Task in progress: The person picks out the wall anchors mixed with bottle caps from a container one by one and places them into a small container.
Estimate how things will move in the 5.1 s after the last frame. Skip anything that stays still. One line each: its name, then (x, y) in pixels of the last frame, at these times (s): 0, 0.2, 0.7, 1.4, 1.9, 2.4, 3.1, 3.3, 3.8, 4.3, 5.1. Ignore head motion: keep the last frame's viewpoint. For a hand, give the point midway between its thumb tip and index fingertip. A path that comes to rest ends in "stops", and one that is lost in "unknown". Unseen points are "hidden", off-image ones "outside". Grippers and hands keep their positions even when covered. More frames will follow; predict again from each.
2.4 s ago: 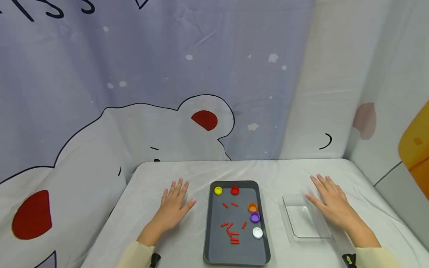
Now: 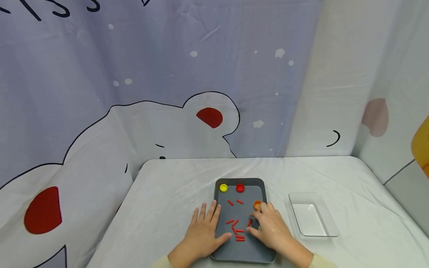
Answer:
red wall anchor: (250, 223) (250, 223) (250, 223) (252, 221) (255, 216) (277, 210) (306, 207) (309, 207) (307, 226) stops
right hand: (246, 221) (246, 222) (246, 223) (248, 222) (251, 216) (273, 211) (303, 208) (305, 208) (296, 202) (265, 203) (238, 202)

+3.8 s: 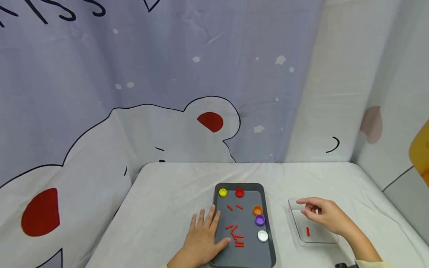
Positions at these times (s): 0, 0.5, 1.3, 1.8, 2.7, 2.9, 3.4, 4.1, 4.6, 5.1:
red wall anchor: (239, 207) (239, 207) (239, 207) (239, 207) (239, 208) (239, 207) (238, 207) (238, 204) (255, 198) (282, 199)
right hand: (296, 206) (265, 207) (238, 206) (237, 207) (236, 207) (236, 207) (236, 207) (236, 205) (251, 200) (279, 200)

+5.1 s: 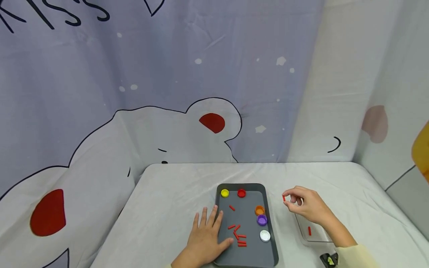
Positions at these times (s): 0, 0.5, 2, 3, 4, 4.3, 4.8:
red wall anchor: (284, 199) (309, 203) (310, 223) stops
right hand: (281, 200) (307, 205) (292, 199) (238, 202) (230, 208) stops

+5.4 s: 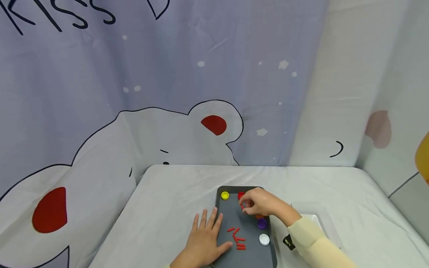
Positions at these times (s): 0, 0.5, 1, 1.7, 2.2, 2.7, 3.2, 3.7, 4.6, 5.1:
red wall anchor: (241, 207) (265, 206) (291, 212) (317, 216) (322, 215) (315, 222) stops
right hand: (240, 207) (261, 207) (285, 212) (313, 216) (318, 214) (311, 211) (279, 211) (257, 219) (238, 246) (236, 246)

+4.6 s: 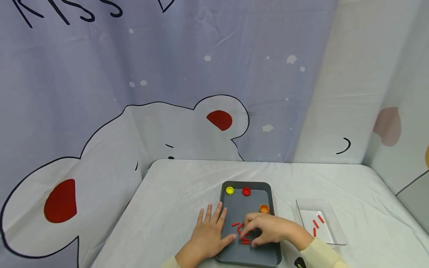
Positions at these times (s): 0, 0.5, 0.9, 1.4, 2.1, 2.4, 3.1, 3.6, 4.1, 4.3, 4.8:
red wall anchor: (245, 243) (245, 243) (245, 243) (245, 244) (246, 245) (247, 246) (255, 235) (285, 218) (310, 213) (319, 212) (322, 210)
right hand: (243, 240) (241, 240) (241, 242) (241, 243) (243, 245) (244, 247) (251, 235) (282, 218) (306, 212) (315, 211) (319, 210)

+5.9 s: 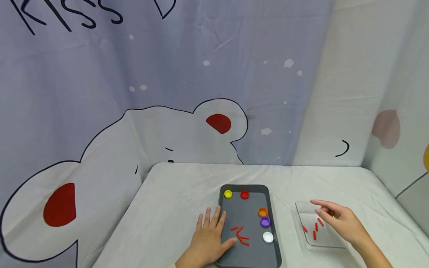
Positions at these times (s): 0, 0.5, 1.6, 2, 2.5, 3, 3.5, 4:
red wall anchor: (245, 243) (245, 243) (245, 243) (245, 243) (244, 244) (244, 244) (245, 243) (269, 226)
right hand: (309, 205) (267, 217) (240, 241) (239, 242) (240, 243) (241, 244) (242, 243) (265, 226)

